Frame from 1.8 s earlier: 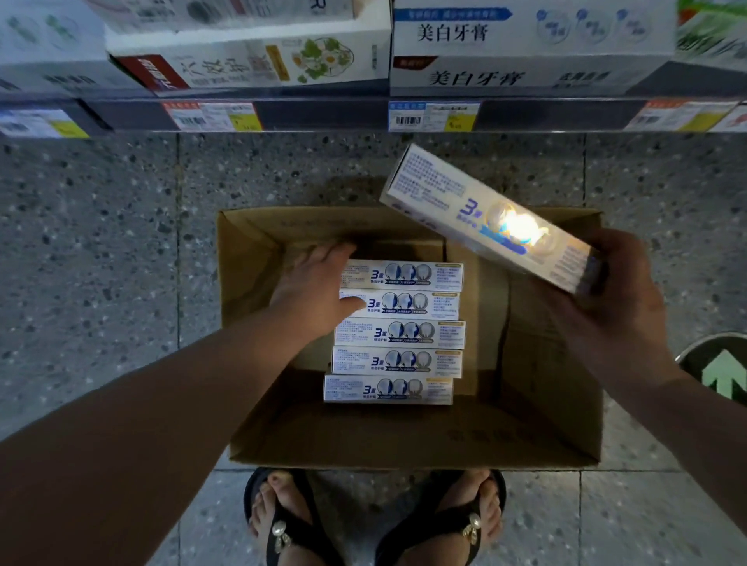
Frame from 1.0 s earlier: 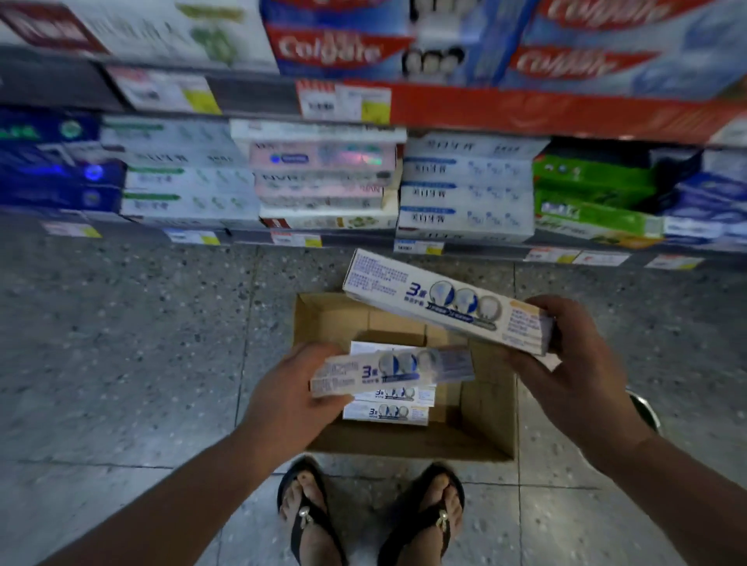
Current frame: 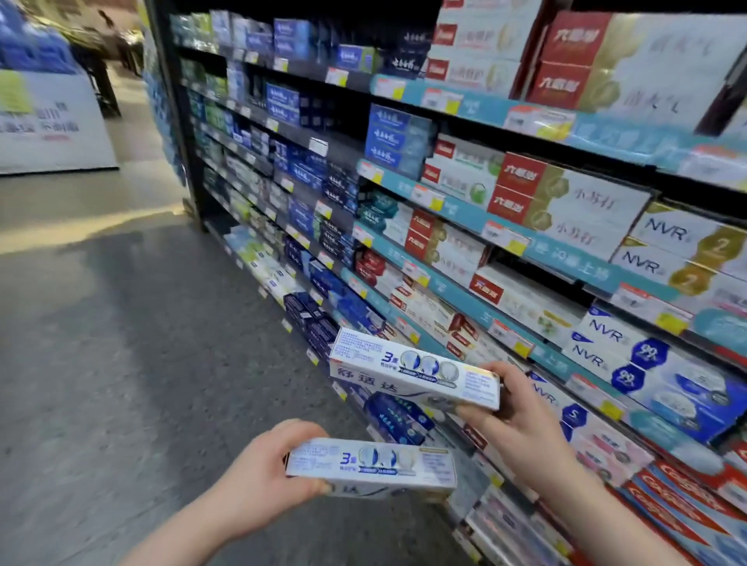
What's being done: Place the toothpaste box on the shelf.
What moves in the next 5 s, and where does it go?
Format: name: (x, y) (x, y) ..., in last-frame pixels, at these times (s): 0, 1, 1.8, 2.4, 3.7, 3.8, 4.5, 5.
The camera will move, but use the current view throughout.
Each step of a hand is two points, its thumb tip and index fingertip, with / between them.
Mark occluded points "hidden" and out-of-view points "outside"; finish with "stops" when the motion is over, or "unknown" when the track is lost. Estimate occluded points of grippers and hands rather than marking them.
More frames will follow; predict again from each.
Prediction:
white Sensodyne toothpaste box: (414, 373) (173, 151) (172, 92) (204, 33) (227, 29) (225, 29) (232, 39) (232, 40)
white Sensodyne toothpaste box: (371, 468) (131, 190) (145, 114) (188, 70) (219, 59) (219, 59) (220, 60) (220, 22)
left hand: (326, 493)/(341, 439) (99, 197)/(104, 184) (127, 118)/(130, 108) (173, 71)/(181, 68) (208, 58)/(222, 59) (210, 58)/(221, 57) (209, 59)/(223, 58) (214, 25)/(218, 16)
right hand: (454, 412)/(465, 375) (195, 164)/(195, 143) (186, 101)/(187, 88) (216, 42)/(218, 29) (238, 28)/(251, 19) (233, 29)/(249, 23) (244, 41)/(253, 35) (248, 22)/(255, 20)

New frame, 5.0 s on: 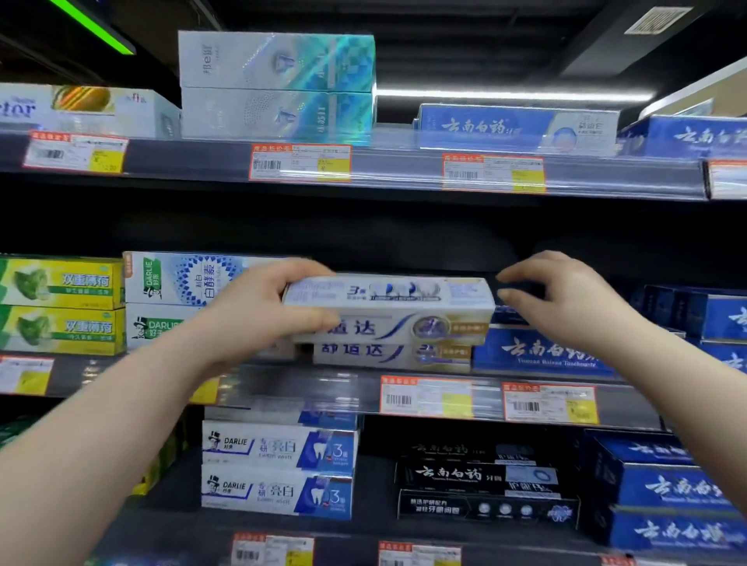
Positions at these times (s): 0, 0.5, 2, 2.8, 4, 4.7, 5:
white Sensodyne toothpaste box: (392, 354) (392, 354) (388, 346) (386, 340) (433, 350) hidden hidden
white Sensodyne toothpaste box: (389, 308) (396, 301) (387, 302) (387, 300) (447, 309) hidden hidden
left hand: (341, 323)/(347, 284) (353, 295)/(360, 270) (318, 338)/(314, 276) (318, 335)/(314, 277) outside unknown
right hand: (496, 289)/(492, 277) (486, 306)/(485, 297) (446, 334)/(449, 314) (437, 330)/(453, 322) outside unknown

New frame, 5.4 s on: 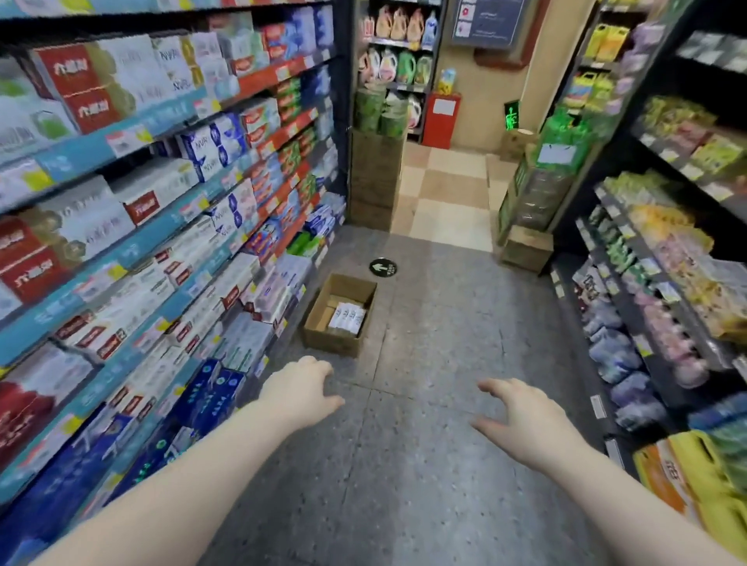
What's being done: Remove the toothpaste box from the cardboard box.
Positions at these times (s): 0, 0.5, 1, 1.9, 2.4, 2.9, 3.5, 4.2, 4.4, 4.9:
white Sensodyne toothpaste box: (351, 309) (351, 309) (351, 309) (351, 309) (351, 309) (351, 309) (335, 303) (335, 292) (332, 280) (331, 227)
white Sensodyne toothpaste box: (349, 315) (349, 315) (349, 315) (349, 315) (349, 315) (349, 315) (349, 315) (345, 312) (347, 301) (351, 245)
left hand: (348, 395)/(333, 369) (398, 295)/(380, 289) (376, 250)/(361, 253) (350, 247)/(339, 253) (351, 284)/(342, 289) (352, 314)/(340, 317) (348, 320)/(336, 322) (345, 320)/(335, 320) (350, 310)/(339, 311) (360, 254)/(348, 250)
right hand: (467, 413)/(474, 377) (497, 278)/(495, 265) (432, 215)/(427, 209) (354, 216)/(351, 220) (347, 272)/(340, 276) (347, 306)/(334, 307) (343, 300)/(335, 301) (345, 291)/(337, 289) (343, 280)/(333, 278) (337, 234)/(328, 227)

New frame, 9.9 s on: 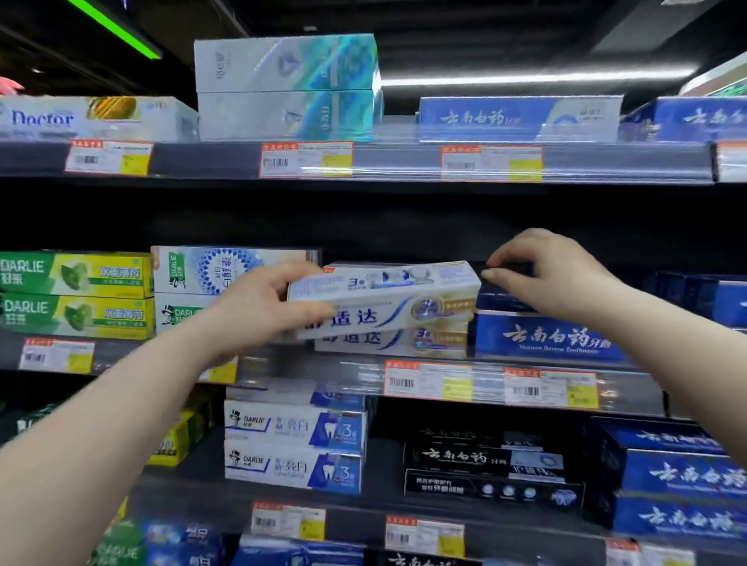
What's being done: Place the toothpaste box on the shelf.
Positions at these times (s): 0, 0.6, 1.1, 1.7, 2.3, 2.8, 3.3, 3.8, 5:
white Sensodyne toothpaste box: (392, 340) (392, 340) (390, 337) (389, 335) (390, 326) (389, 325) (382, 326) (382, 326) hidden
left hand: (341, 310)/(340, 288) (351, 285)/(355, 261) (345, 306)/(357, 253) (348, 302)/(359, 252) (354, 297)/(358, 261) (352, 295)/(360, 257) (357, 300)/(356, 243) (525, 490)/(518, 441) unknown
right hand: (478, 272)/(481, 267) (466, 286)/(467, 299) (451, 321)/(471, 314) (447, 317)/(474, 312) (439, 311)/(465, 304) (440, 308)/(460, 305) (449, 296)/(465, 275) (648, 485)/(657, 417) unknown

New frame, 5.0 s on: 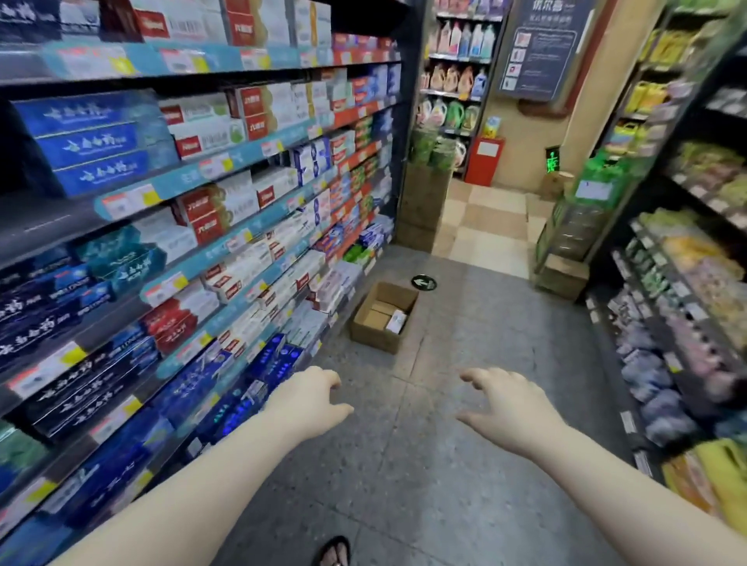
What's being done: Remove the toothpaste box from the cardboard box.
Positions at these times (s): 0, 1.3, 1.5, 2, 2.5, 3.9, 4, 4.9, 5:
white Sensodyne toothpaste box: (394, 320) (394, 320) (394, 320) (394, 320) (394, 320) (385, 306) (385, 306) (383, 259) (384, 247)
white Sensodyne toothpaste box: (400, 323) (400, 323) (400, 323) (400, 323) (400, 323) (399, 322) (399, 323) (395, 274) (397, 260)
left hand: (356, 402)/(342, 382) (439, 240)/(429, 241) (430, 239)/(420, 240) (411, 236)/(402, 240) (402, 273)/(394, 277) (400, 330)/(386, 330) (399, 331)/(387, 330) (399, 281)/(390, 281) (400, 269)/(389, 265)
right hand: (451, 406)/(455, 367) (486, 226)/(483, 220) (473, 221)/(468, 217) (437, 218)/(432, 220) (408, 251)/(404, 254) (394, 303)/(387, 302) (394, 303)/(387, 302) (391, 256)/(381, 256) (391, 243)/(382, 243)

